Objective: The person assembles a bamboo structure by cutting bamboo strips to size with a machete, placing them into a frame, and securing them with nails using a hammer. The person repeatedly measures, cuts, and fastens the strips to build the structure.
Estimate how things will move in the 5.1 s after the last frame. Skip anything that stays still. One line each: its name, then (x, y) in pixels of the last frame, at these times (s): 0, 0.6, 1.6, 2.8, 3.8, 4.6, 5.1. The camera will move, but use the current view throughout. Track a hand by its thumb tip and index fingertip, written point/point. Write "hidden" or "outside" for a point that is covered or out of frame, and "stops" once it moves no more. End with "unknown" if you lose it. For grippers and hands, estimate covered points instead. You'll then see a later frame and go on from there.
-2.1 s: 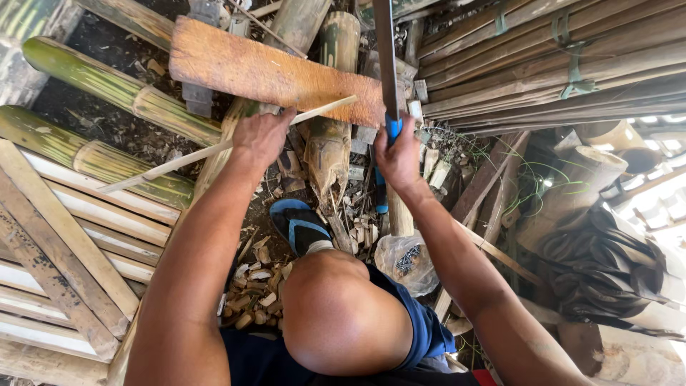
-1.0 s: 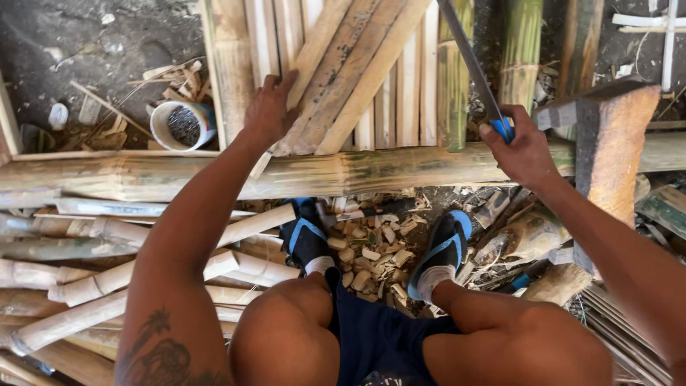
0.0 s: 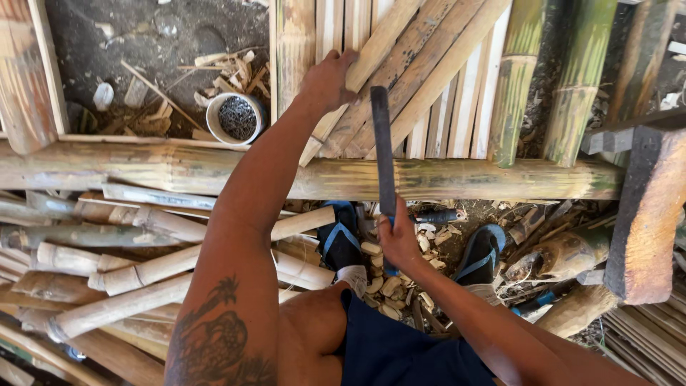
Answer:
machete with blue handle: (386, 177) (348, 201) (350, 200) (346, 202) (341, 204) (340, 211) (399, 228)
flat pale bamboo strip: (364, 64) (379, 38) (375, 49) (367, 60) (372, 59) (376, 53) (375, 50)
left hand: (354, 102)/(354, 54) (359, 95)/(355, 54) (360, 95)/(359, 51) (364, 90)/(360, 51) (367, 93)/(365, 42) (367, 93)/(366, 44) (350, 68)/(379, 53)
right hand: (382, 216)/(390, 192) (356, 247)/(362, 212) (357, 248)/(362, 213) (352, 247)/(358, 212) (337, 235)/(348, 202) (341, 264)/(351, 234) (402, 276)/(411, 237)

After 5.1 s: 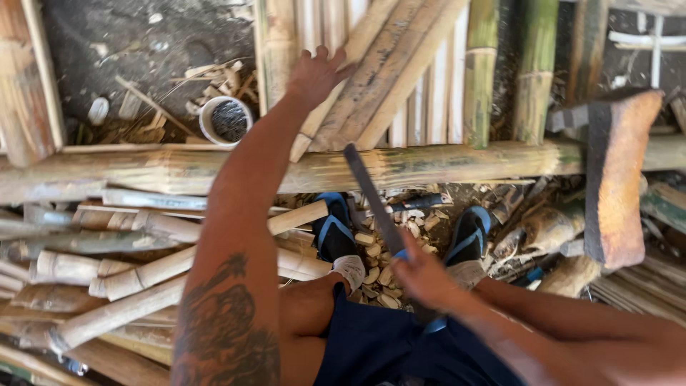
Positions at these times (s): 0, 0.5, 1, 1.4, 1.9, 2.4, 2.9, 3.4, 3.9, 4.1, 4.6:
machete with blue handle: (384, 220) outside outside (629, 176) (639, 173) outside (651, 196) (673, 196) (605, 195) (663, 182) (630, 185)
flat pale bamboo strip: (345, 64) (492, 112) (518, 147) (518, 150) (536, 151) (524, 154) (520, 165) (585, 187) (524, 158) (542, 140) (545, 136)
left hand: (324, 82)/(349, 67) (513, 141)/(545, 124) (562, 173)/(567, 165) (566, 173)/(573, 162) (577, 174)/(586, 163) (566, 182)/(569, 175) (564, 185)/(571, 172) (559, 195)/(559, 181) (546, 175)/(579, 165) (573, 168)/(581, 159) (580, 172)/(579, 163)
right hand: (392, 263)/(396, 227) outside (648, 236)/(672, 232) (596, 208)/(603, 209) (601, 211)/(610, 214) (645, 215)/(658, 216) (599, 215)/(609, 214) (612, 221)/(629, 222) (569, 229)/(576, 230) (617, 221)/(635, 215) (589, 222)/(597, 221)

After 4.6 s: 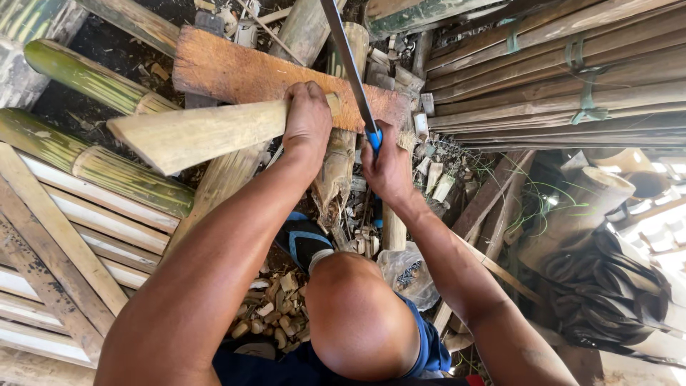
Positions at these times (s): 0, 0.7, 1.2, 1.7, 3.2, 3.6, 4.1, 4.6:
machete with blue handle: (357, 88) (358, 106) (303, 148) (303, 148) (303, 148) (303, 148) (330, 116) (350, 128)
flat pale bamboo strip: (236, 127) (216, 138) outside outside outside outside (323, 107) (317, 105)
left hand: (306, 120)/(300, 106) (301, 129)/(300, 108) outside (20, 350)/outside (5, 348)/outside outside (308, 130)/(307, 101) (312, 133)/(300, 105)
right hand: (368, 145)/(377, 134) (371, 153)/(384, 139) (133, 193)/(124, 172) outside outside outside (299, 153)/(311, 133) (356, 168)/(366, 153)

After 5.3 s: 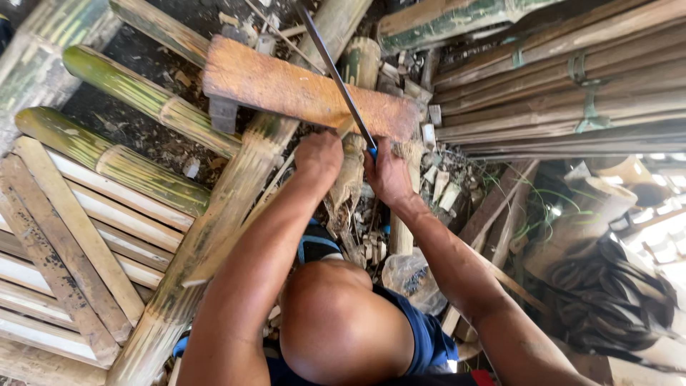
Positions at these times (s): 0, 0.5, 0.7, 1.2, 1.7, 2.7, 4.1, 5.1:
machete with blue handle: (347, 99) (373, 98) (359, 102) (346, 102) (348, 110) (316, 145) stops
flat pale bamboo strip: (263, 209) (260, 209) (261, 211) (263, 211) (263, 211) (15, 187) outside outside
left hand: (334, 144)/(322, 153) (332, 146)/(327, 156) (332, 145)/(325, 155) (335, 144)/(322, 152) (336, 145)/(328, 151) (109, 265)/(136, 250) (69, 345)/(37, 343) (69, 349)/(35, 346)
right hand: (368, 152)/(376, 140) (381, 157)/(392, 144) (366, 150)/(376, 137) (362, 147)/(371, 137) (364, 147)/(372, 138) (266, 179)/(261, 148) outside outside

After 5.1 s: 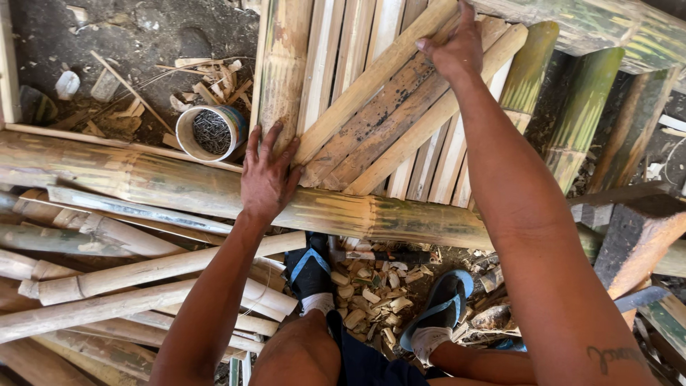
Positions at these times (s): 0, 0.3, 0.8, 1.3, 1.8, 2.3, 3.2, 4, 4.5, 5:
flat pale bamboo strip: (377, 75) (361, 89) (361, 89) (361, 89) (361, 89) (361, 89) (367, 69) (375, 63) (370, 65) (419, 18)
claw hammer: (375, 255) (375, 255) (360, 254) (362, 266) (403, 188) (449, 116) (441, 61) (435, 53) (438, 73) (427, 61)
left hand: (302, 170)/(297, 141) (266, 169)/(249, 139) (205, 130)/(206, 132) (204, 126)/(201, 129) (192, 117)/(188, 121) (265, 58)/(265, 45) (418, 2)/outside (405, 6)/outside (401, 3)/outside (396, 8)/outside
right hand: (418, 45)/outside (399, 47)/(441, 10) (335, 267)/(337, 252) (371, 277)/(365, 262) (398, 176)/(396, 172) (436, 130)/(442, 113) (450, 72)/(459, 58) (447, 72)/(454, 69) (448, 71)/(460, 57) (434, 75)/(441, 77)

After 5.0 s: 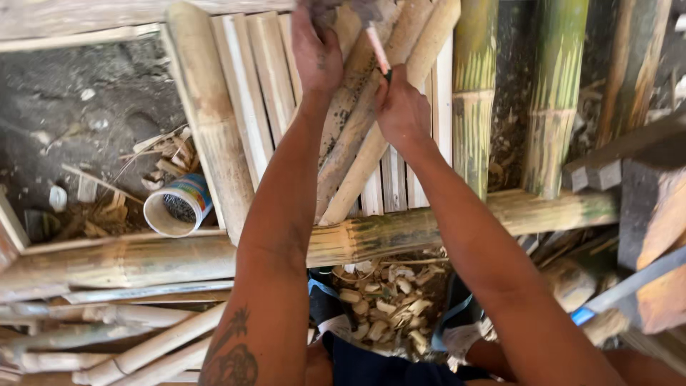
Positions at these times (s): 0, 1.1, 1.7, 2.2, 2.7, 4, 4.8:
flat pale bamboo strip: (345, 32) (282, 132) stops
claw hammer: (382, 59) (305, 230) (298, 229) (297, 225) (292, 238) (304, 236) (294, 230)
left hand: (322, 25)/outside (266, 218)/(227, 182) (172, 196)/(170, 190) (216, 206)/(217, 206) (254, 210)/(245, 206) (262, 213)/(190, 178) (266, 213)/(195, 180)
right hand: (386, 81)/(395, 79) (307, 248)/(314, 240) (301, 247)/(310, 235) (299, 245)/(309, 237) (294, 259)/(303, 252) (297, 255)/(294, 252) (294, 254)/(295, 244)

